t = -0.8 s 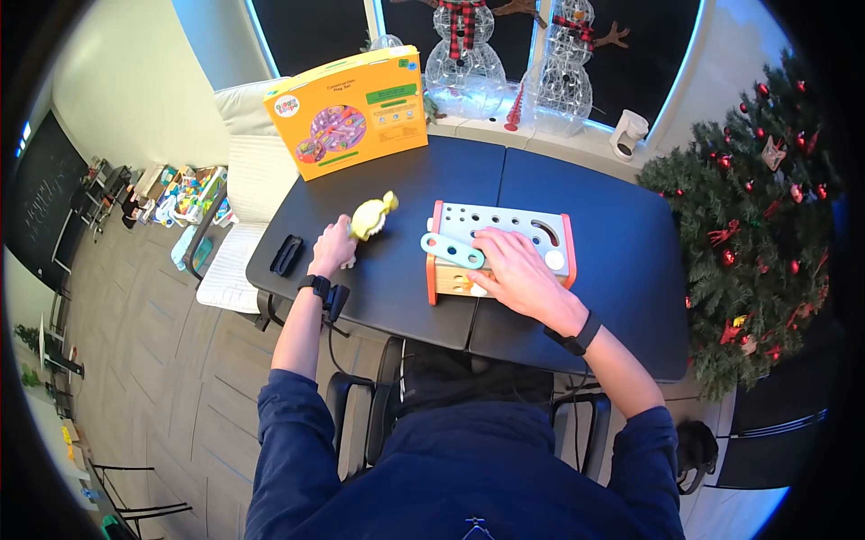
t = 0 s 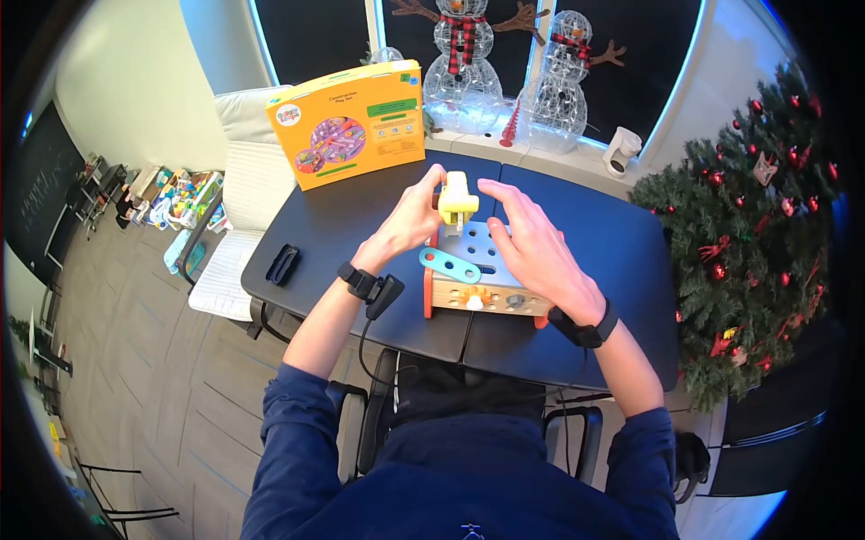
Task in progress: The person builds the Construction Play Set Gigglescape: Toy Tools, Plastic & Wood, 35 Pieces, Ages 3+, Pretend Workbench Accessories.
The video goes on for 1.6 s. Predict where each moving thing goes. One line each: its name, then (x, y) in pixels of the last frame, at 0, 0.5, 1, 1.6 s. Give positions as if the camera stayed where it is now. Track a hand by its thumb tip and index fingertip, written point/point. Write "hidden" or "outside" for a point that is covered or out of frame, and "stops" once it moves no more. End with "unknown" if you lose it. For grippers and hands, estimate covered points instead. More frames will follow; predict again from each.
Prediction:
yellow toy drill: (457, 200) (456, 201) (454, 204) (455, 222)
right hand: (494, 223)/(486, 189) (488, 217)/(469, 180) (491, 216)/(464, 176) (495, 228)/(457, 191)

